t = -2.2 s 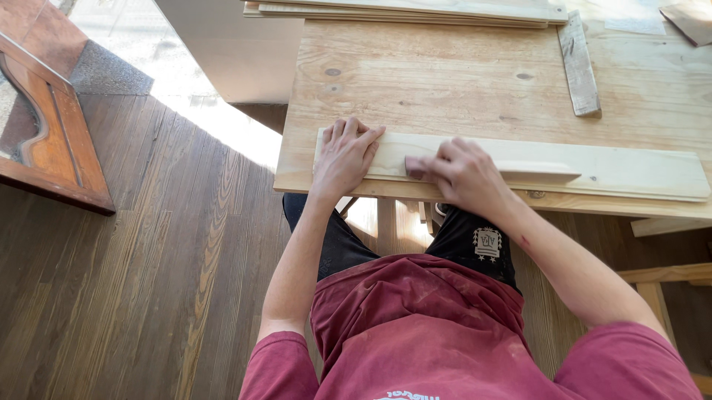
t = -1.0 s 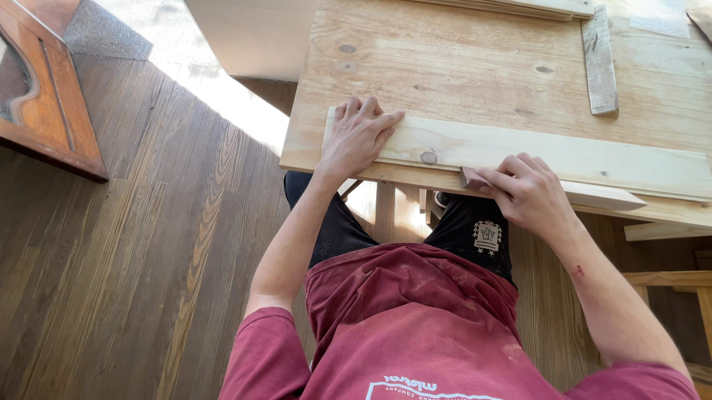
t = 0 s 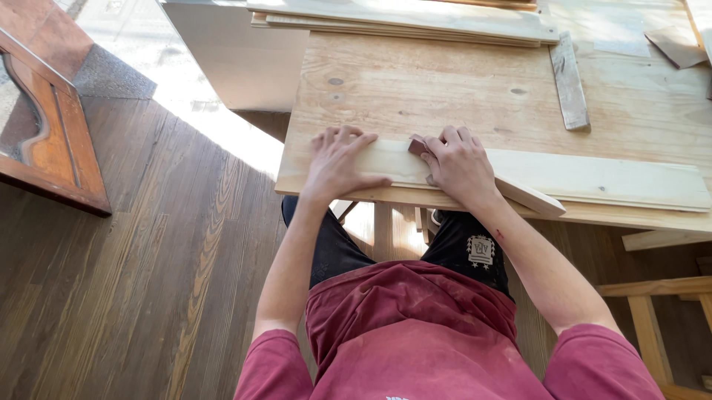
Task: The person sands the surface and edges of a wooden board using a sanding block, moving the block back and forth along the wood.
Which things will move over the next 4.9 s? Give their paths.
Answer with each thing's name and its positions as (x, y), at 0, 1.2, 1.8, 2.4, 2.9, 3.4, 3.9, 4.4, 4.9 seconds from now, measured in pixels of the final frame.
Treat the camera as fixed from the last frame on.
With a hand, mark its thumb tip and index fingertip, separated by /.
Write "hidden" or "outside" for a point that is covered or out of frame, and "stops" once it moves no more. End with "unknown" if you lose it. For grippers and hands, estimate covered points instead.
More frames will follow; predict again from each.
long wooden sanding block with brown sandpaper: (489, 180) (453, 179) (453, 175) (459, 160) (462, 162) (446, 180) (328, 178) (311, 151) (306, 172)
left hand: (392, 183)/(379, 139) (386, 190)/(373, 140) (386, 190)/(373, 141) (364, 149)/(371, 138) (333, 140)/(351, 120) (408, 159)/(387, 143) (353, 142)/(367, 111) (363, 164)/(374, 141) (373, 139)/(352, 124)
right hand: (422, 154)/(428, 146) (390, 169)/(381, 161) (388, 173)/(381, 164) (392, 167)/(386, 157) (397, 163)/(395, 139) (422, 181)/(421, 174) (432, 196)/(436, 149) stops

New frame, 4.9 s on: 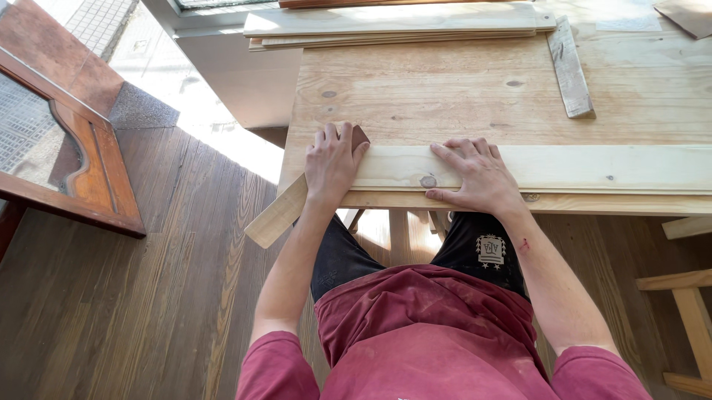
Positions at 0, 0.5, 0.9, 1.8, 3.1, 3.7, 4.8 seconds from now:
long wooden sanding block with brown sandpaper: (307, 186) (304, 197) (304, 214) (304, 187) (317, 188) (315, 181) (322, 188)
pale pine board with dark knot: (520, 168) (522, 169) (522, 169) (521, 170) (524, 188) stops
left hand: (369, 147)/(348, 135) (362, 153)/(339, 141) (365, 169)/(341, 155) (365, 148)/(343, 134) (381, 154)/(364, 138) (383, 144)/(367, 133) (391, 151)/(375, 139)
right hand: (428, 196)/(432, 148) (427, 197)/(432, 150) (427, 196)/(432, 151) (429, 196)/(431, 151) (405, 199)/(415, 149) stops

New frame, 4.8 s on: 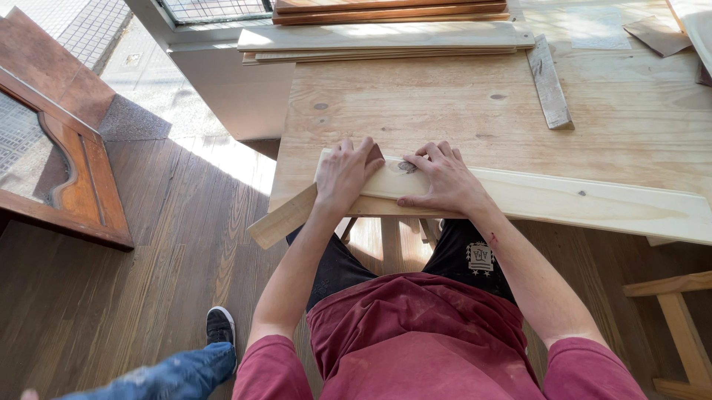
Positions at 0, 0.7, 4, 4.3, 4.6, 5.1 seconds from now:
pale pine board with dark knot: (512, 194) (491, 192) stops
left hand: (382, 161)/(366, 149) (382, 154)/(368, 141) (389, 163)/(381, 164) (382, 162)/(375, 151) (380, 166)/(372, 150) (374, 178)/(365, 164)
right hand: (397, 204)/(406, 159) (435, 190)/(405, 159) (554, 141)/(523, 148) unknown

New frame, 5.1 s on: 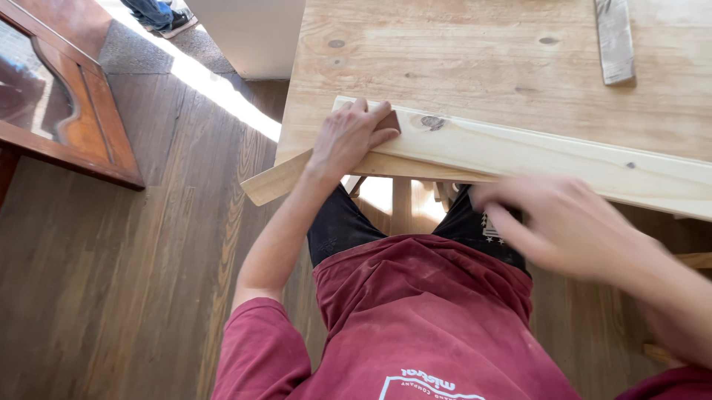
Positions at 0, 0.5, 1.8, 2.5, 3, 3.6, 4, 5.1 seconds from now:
long wooden sanding block with brown sandpaper: (319, 160) (312, 139) (300, 138) (351, 142) (347, 151) (326, 131) (358, 69) (322, 134)
pale pine board with dark knot: (532, 157) (533, 144) (530, 142) (532, 144) (510, 155) (509, 152) (503, 153) (509, 151)
left hand: (395, 135)/(385, 117) (394, 115)/(380, 98) (380, 105)/(366, 89) (434, 126)/(432, 101) (431, 142)/(429, 109) (413, 123)/(387, 98) (354, 4)/(353, 13) (393, 112)/(389, 105)
right hand: (491, 210)/(476, 202) (441, 157)/(456, 107) (439, 154)/(456, 105) (443, 152)/(456, 103) (415, 167)/(431, 108) (431, 162)/(446, 112) stops

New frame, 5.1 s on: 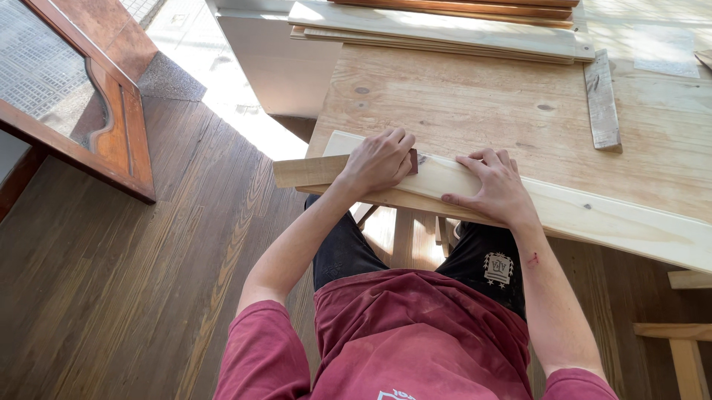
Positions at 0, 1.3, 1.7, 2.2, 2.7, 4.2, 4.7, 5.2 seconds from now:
long wooden sanding block with brown sandpaper: (344, 169) (330, 173) (344, 172) (334, 160) (328, 168) (371, 184) (351, 156) (356, 159)
pale pine board with dark knot: (513, 200) (511, 199) (510, 197) (511, 195) (497, 191) (477, 179) stops
left hand: (410, 156)/(407, 150) (402, 154)/(379, 144) (420, 160)/(399, 145) (403, 140)/(384, 132) (400, 142)/(377, 135) (448, 177)/(427, 163) (419, 132)/(399, 123) (426, 138)/(405, 129)
right hand: (443, 201)/(457, 161) (441, 203)/(458, 161) (437, 202)/(455, 159) (437, 200)/(454, 158) (467, 207)/(485, 166) (469, 199)/(475, 160) (472, 190)/(476, 157) (476, 187)/(478, 159)

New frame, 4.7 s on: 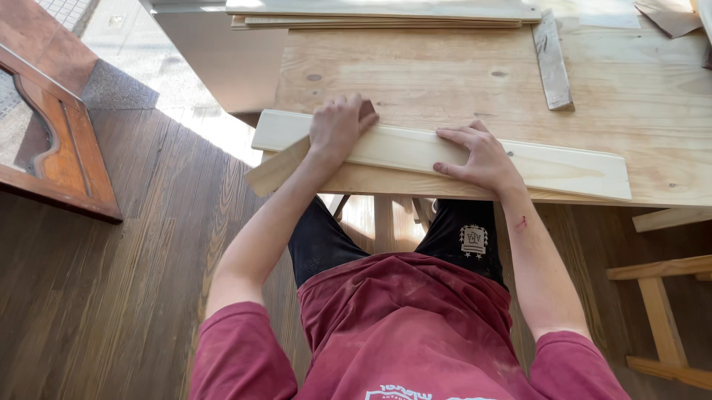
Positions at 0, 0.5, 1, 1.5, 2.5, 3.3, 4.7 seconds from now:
long wooden sanding block with brown sandpaper: (310, 150) (316, 152) (300, 160) (273, 140) (258, 104) (236, 108) (252, 114)
pale pine board with dark knot: (438, 153) (439, 156) (442, 156) (441, 155) (469, 160) (467, 155) (474, 158)
left hand: (376, 116)/(355, 110) (383, 121)/(362, 114) (370, 134)/(355, 127) (337, 120)/(318, 108) (312, 104)/(324, 98) (310, 112)/(304, 98) (327, 123)/(315, 106)
right hand: (435, 168)/(436, 134) (439, 164)/(438, 136) (429, 173)/(436, 134) (428, 183)/(437, 122) (450, 164)/(483, 130) (455, 164)/(488, 133) (457, 159)/(484, 129)

